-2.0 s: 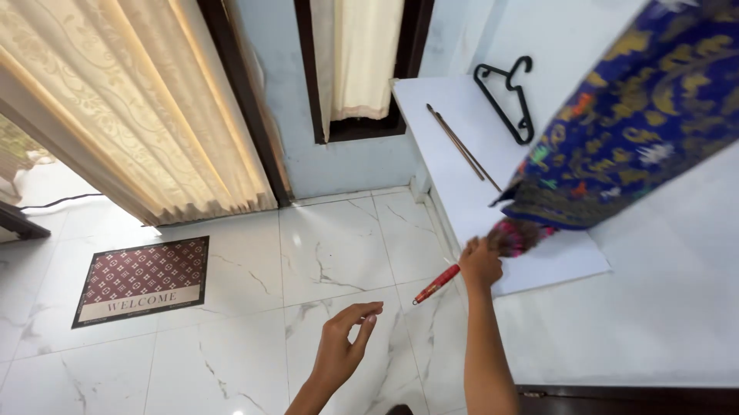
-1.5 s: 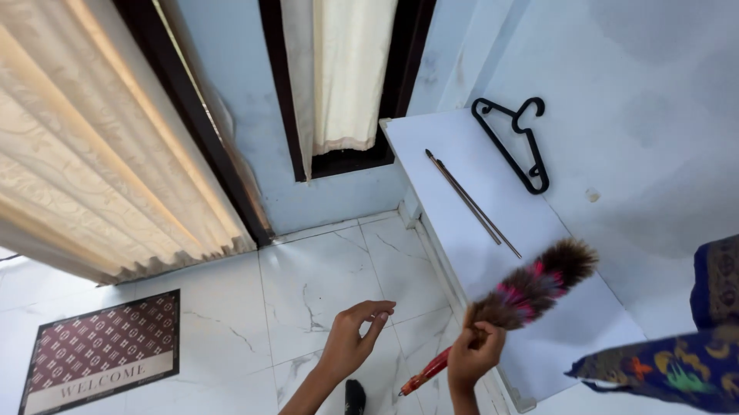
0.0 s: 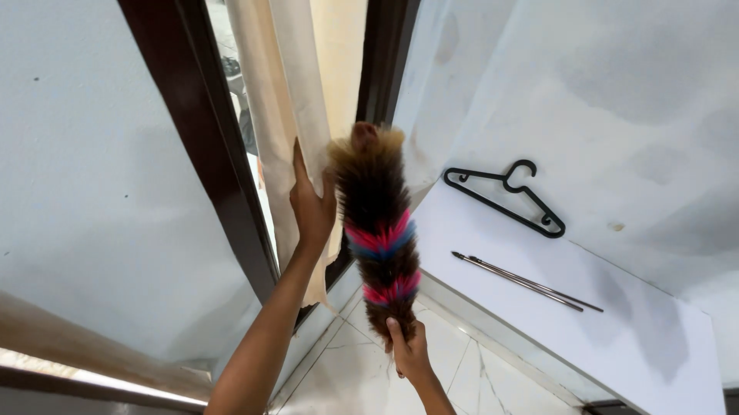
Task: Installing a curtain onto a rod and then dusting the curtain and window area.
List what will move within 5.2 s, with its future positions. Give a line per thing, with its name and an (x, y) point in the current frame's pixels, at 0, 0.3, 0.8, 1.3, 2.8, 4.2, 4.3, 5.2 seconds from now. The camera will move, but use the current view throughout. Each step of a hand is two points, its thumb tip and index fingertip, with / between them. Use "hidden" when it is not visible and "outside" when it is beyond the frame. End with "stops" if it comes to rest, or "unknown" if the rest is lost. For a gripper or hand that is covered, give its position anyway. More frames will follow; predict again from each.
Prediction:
feather duster with red handle: (382, 254) (320, 230) (280, 138) (265, 133) outside (282, 42) (282, 80) (288, 93)
narrow cream curtain: (303, 104) (326, 81) (300, 129) (318, 40) (388, 71) (310, 110) (305, 130) (330, 142)
left hand: (337, 172)/(291, 141) (337, 190)/(319, 161) (357, 207)/(354, 189) (351, 191)/(347, 173) (380, 190)/(362, 210) (335, 189)/(344, 204) (327, 187)/(344, 196) (347, 236)/(339, 243)
right hand: (391, 318)/(386, 333) (346, 306)/(348, 292) (320, 239)/(321, 208) (302, 187)/(304, 171) outside (336, 90)/(336, 89) (331, 115)/(330, 112) (333, 151)/(335, 147)

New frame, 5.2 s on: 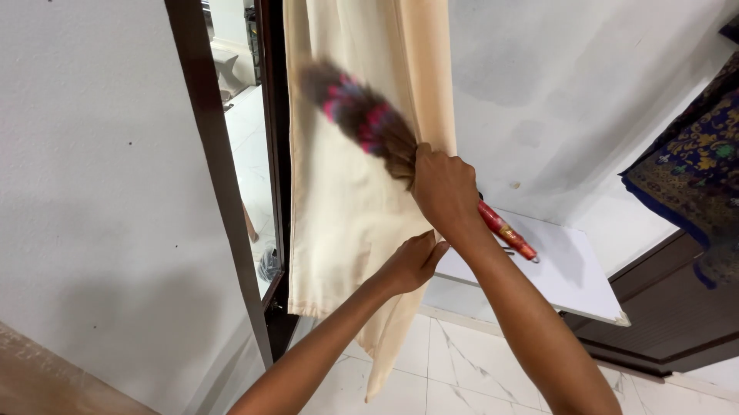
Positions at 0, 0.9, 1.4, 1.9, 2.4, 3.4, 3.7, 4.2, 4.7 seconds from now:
feather duster with red handle: (381, 129) (368, 130) (370, 189) (357, 210) (359, 252) (339, 327) (332, 280) (329, 295) (332, 311)
narrow cream curtain: (360, 179) (343, 160) (343, 154) (324, 159) (372, 174) (372, 195) (369, 196) (361, 197) (337, 208)
left hand: (447, 243)/(431, 255) (439, 157)/(427, 170) (432, 205)/(413, 215) (422, 239)/(409, 239) (416, 261)/(391, 242) (412, 263)/(405, 273) (413, 276)/(398, 283) (393, 279)/(387, 276) (373, 290)/(372, 300)
right hand: (429, 171)/(430, 167) (400, 230)/(405, 232) (397, 283)/(386, 278) (384, 308)/(376, 309) (361, 331)/(360, 331) (360, 369)/(358, 377) (378, 355)/(369, 357) (373, 378)/(362, 373) (372, 405)/(362, 407)

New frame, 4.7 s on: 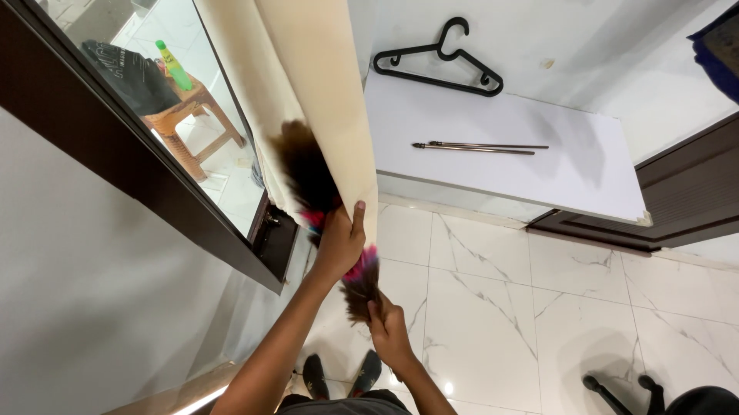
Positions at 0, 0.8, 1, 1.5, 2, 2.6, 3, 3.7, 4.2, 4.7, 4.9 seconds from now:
feather duster with red handle: (322, 214) (351, 209) (345, 247) (362, 230) (337, 243) (351, 266) (371, 310) (543, 265) (582, 186) (534, 91) (483, 88)
narrow cream curtain: (306, 98) (350, 109) (355, 110) (370, 102) (356, 124) (341, 111) (302, 111) (310, 155) (297, 142) (198, 118) (185, 118)
left hand: (361, 202)/(361, 209) (389, 223)/(391, 240) (383, 226)/(376, 206) (399, 247)/(387, 256) (410, 232)/(393, 254) (404, 228)/(395, 239) (387, 207)/(343, 172) (370, 125)/(316, 111) (333, 141)/(326, 133) (285, 193)/(286, 193) (303, 196)/(301, 194)
right hand: (369, 301)/(360, 301) (362, 272)/(364, 266) (357, 275)/(359, 262) (359, 272)/(358, 260) (361, 295)/(360, 289) (378, 329)/(378, 319) (384, 337)/(381, 345) (588, 291)/(579, 292) (632, 209)/(628, 218) (579, 122)/(570, 118) (512, 108)/(517, 109)

